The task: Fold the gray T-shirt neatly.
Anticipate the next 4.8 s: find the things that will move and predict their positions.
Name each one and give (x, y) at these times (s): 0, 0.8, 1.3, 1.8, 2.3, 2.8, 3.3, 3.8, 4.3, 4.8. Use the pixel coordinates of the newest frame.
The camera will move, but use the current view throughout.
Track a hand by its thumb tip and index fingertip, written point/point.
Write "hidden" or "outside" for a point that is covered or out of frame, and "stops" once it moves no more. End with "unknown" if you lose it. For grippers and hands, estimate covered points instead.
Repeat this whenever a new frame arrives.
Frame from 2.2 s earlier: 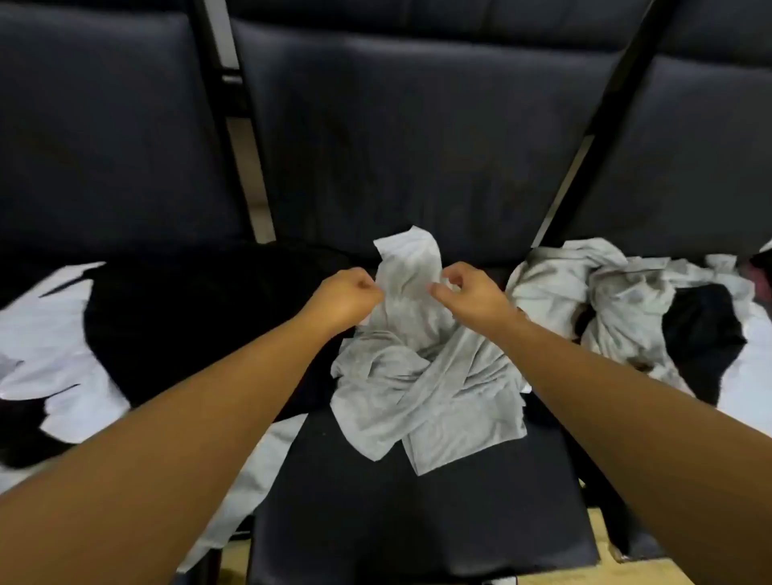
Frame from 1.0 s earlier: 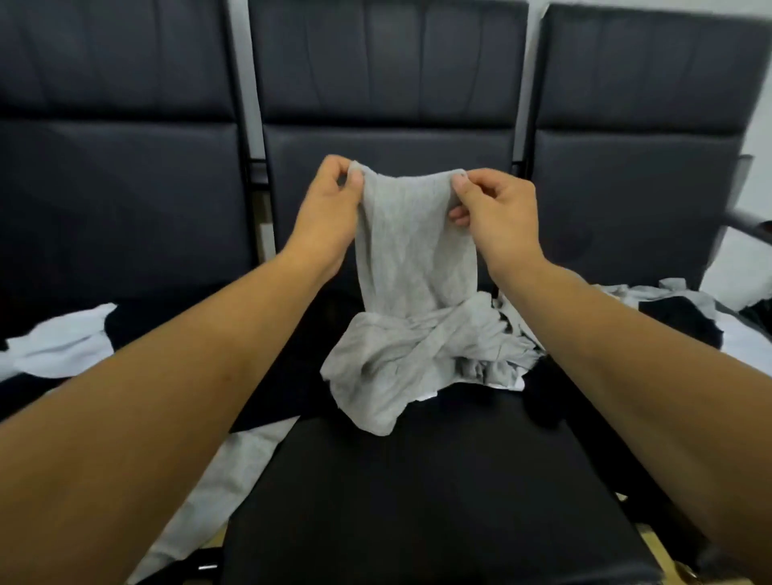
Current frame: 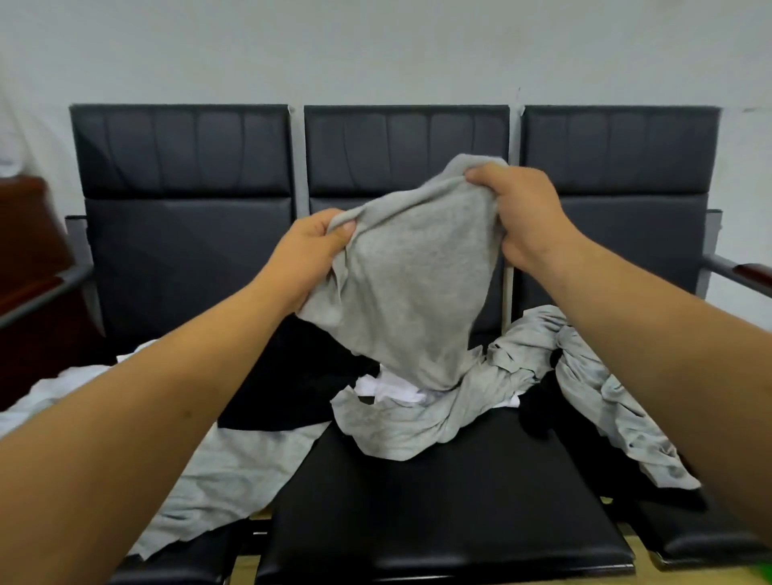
gray T-shirt: (410, 277) (407, 324) (394, 287) (391, 233) (381, 445) (391, 442) (391, 447) (387, 441) (377, 387) (393, 345)
left hand: (352, 221)/(368, 227) (247, 262)/(263, 274) (287, 219)/(301, 207) (271, 182)/(289, 161) (279, 475)/(315, 457) (333, 360)/(320, 366) (324, 369)/(311, 367) (309, 337)/(311, 340) (283, 275)/(289, 269) (263, 226)/(260, 220)
right hand: (465, 174)/(459, 184) (481, 292)/(503, 281) (514, 239)/(503, 228) (535, 160)/(515, 166) (469, 423)/(461, 414) (448, 351)/(458, 349) (454, 370)/(469, 361) (465, 334)/(467, 345) (493, 275)/(492, 258) (523, 224)/(520, 208)

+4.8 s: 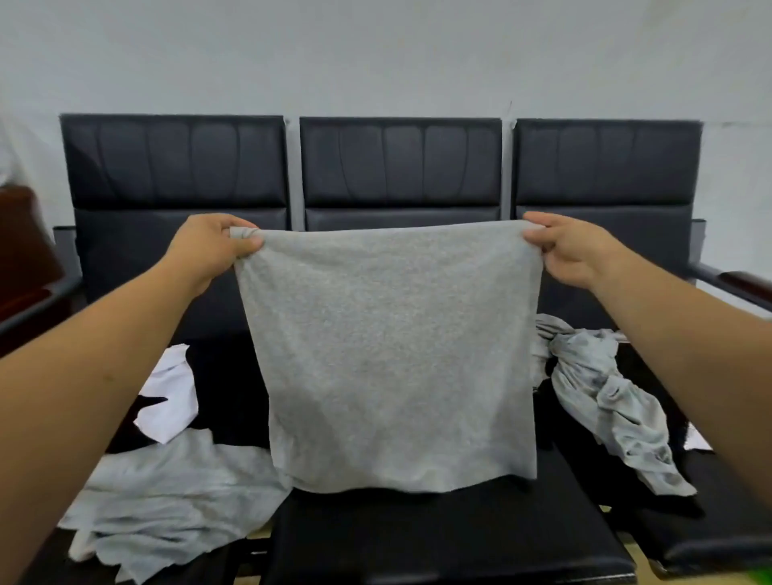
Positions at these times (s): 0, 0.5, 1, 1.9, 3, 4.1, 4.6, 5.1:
gray T-shirt: (396, 356) (395, 319) (393, 292) (392, 424) (382, 426) (390, 409) (451, 421) (454, 406)
left hand: (265, 239)/(262, 233) (253, 187)/(246, 186) (235, 224)/(233, 237) (283, 379)/(282, 387) (321, 419)/(299, 426) (399, 354)/(397, 355) (433, 379)/(419, 377) (451, 382)/(452, 383)
right hand: (521, 235)/(518, 220) (534, 193)/(535, 188) (548, 211)/(558, 207) (494, 367)/(497, 364) (391, 443)/(390, 410) (435, 351)/(415, 368) (475, 400)/(475, 396) (483, 389)/(481, 405)

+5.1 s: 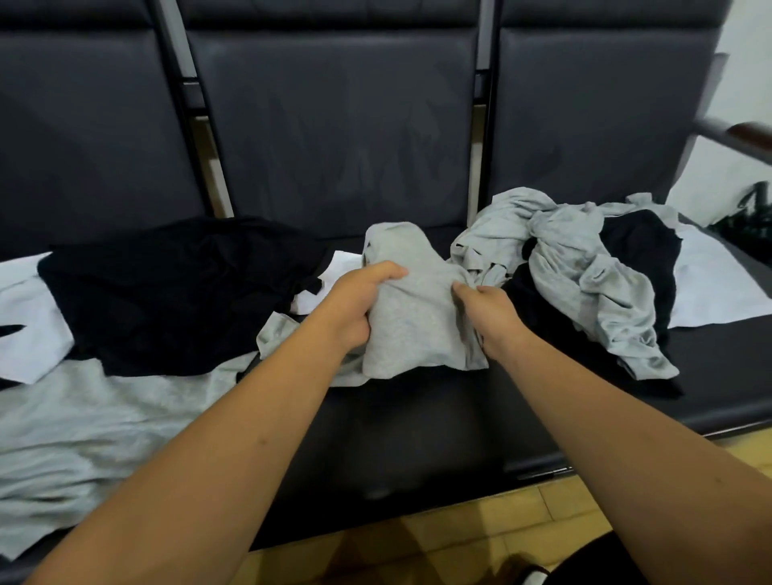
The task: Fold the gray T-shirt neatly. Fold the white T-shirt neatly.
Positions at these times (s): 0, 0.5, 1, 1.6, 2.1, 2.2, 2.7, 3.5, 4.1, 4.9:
gray T-shirt: (416, 304) (318, 345) (293, 386) (317, 393) (336, 376) (334, 375) (343, 424) (344, 427) (344, 350) (325, 230)
left hand: (410, 276)/(412, 276) (274, 301)/(297, 296) (251, 361)/(254, 335) (289, 389)/(302, 388) (285, 425)/(321, 385) (286, 414)/(318, 389) (307, 469)/(311, 440) (310, 387)/(283, 385) (300, 319)/(299, 306) (288, 230)/(282, 243)
right hand: (451, 281)/(449, 300) (357, 298)/(345, 313) (336, 345)/(347, 334) (330, 331)/(349, 299) (352, 438)/(336, 396) (367, 423)/(351, 398) (410, 401)/(400, 407) (382, 397)/(403, 397) (387, 324)/(377, 317) (366, 219)/(371, 229)

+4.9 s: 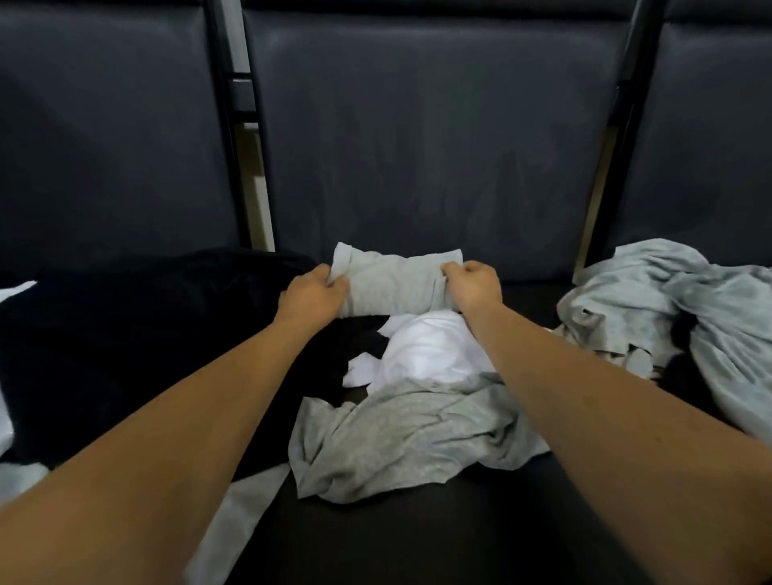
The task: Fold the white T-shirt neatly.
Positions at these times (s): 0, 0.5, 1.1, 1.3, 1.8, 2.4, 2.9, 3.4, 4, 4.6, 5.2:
gray T-shirt: (396, 282) (374, 302) (396, 418) stops
white T-shirt: (425, 351) (425, 351) (450, 370) (450, 352) (517, 207) outside outside outside outside outside (434, 517)
left hand: (342, 274)/(332, 290) (305, 295)/(281, 329) (421, 367)/(403, 371) (426, 312)/(423, 316) (501, 228)/(482, 205) outside/(364, 66) (548, 388)/(552, 330) outside/(404, 549) (230, 425)/(344, 491) outside/(420, 544) (169, 422)/(242, 390)
right hand: (445, 267)/(452, 281) (434, 276)/(442, 293) (480, 340)/(496, 345) (480, 329)/(489, 327) outside (593, 417)/(673, 368) unknown

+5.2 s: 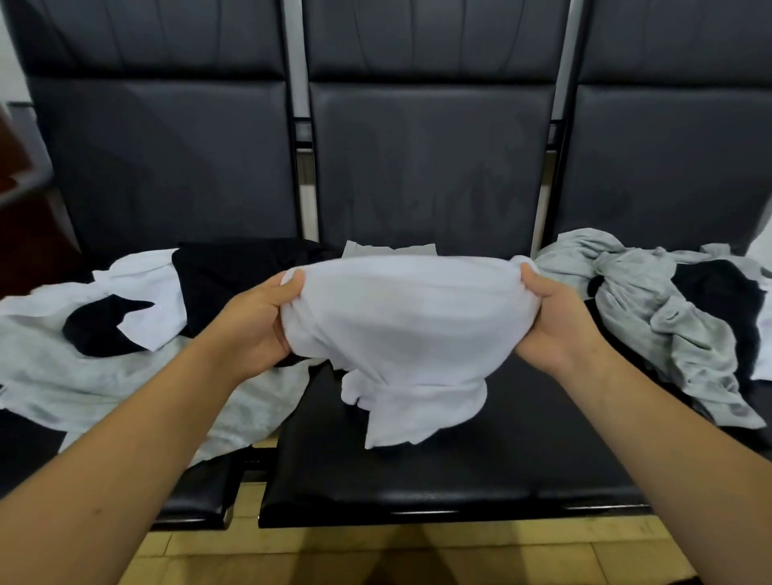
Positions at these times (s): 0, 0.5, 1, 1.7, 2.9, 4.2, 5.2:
white T-shirt: (410, 332) (405, 360) (426, 188) (409, 245) (434, 250) (465, 237) (442, 385)
left hand: (300, 276)/(325, 273) (312, 299)/(327, 304) (280, 53)/(294, 80) (265, 109)/(266, 141) (289, 113)/(279, 103) (267, 146)/(275, 161) (325, 307)/(329, 312)
right hand: (514, 271)/(489, 271) (474, 296)/(452, 302) (584, 80)/(543, 75) (577, 122)/(585, 102) (589, 143)/(573, 128) (675, 161)/(685, 161) (566, 338)/(570, 342)

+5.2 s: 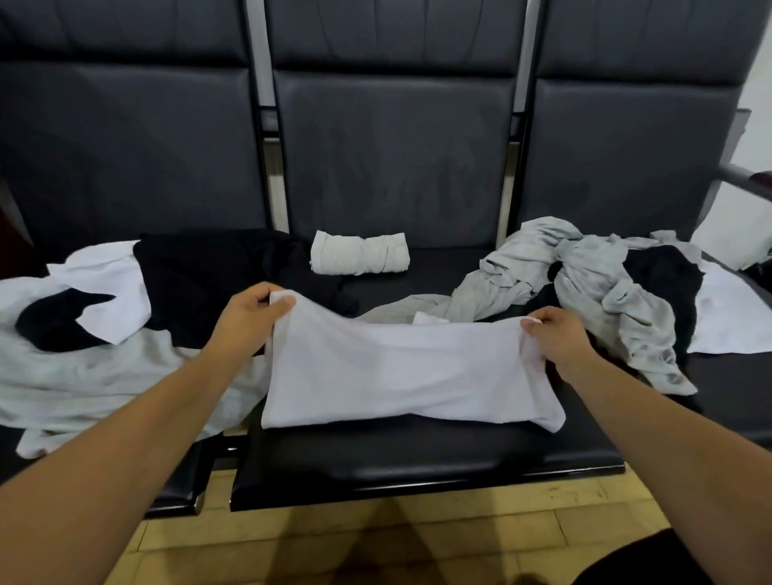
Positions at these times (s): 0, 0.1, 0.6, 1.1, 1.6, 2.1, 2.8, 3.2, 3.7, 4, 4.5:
white T-shirt: (408, 368) (407, 367) (403, 368) (410, 373) (414, 389) (436, 389) (370, 395) (423, 403) (431, 404) (385, 406) (405, 413)
left hand: (291, 296)/(295, 300) (289, 288)/(293, 293) (305, 341)/(258, 348) (318, 370)/(276, 381) (330, 395)/(265, 356) (346, 394)/(298, 381) (362, 323)/(363, 317) (403, 354)/(389, 373) (418, 374)/(406, 372) (359, 379)/(348, 369) (381, 360)/(380, 374)
right hand: (524, 320)/(527, 324) (525, 316)/(525, 322) (439, 340)/(444, 331) (362, 423)/(375, 423) (376, 430)/(375, 385) (403, 413)/(407, 379) (390, 338)/(363, 360) (445, 391)/(450, 385) (448, 396)/(457, 388) (456, 375)/(460, 383) (402, 364)/(388, 377)

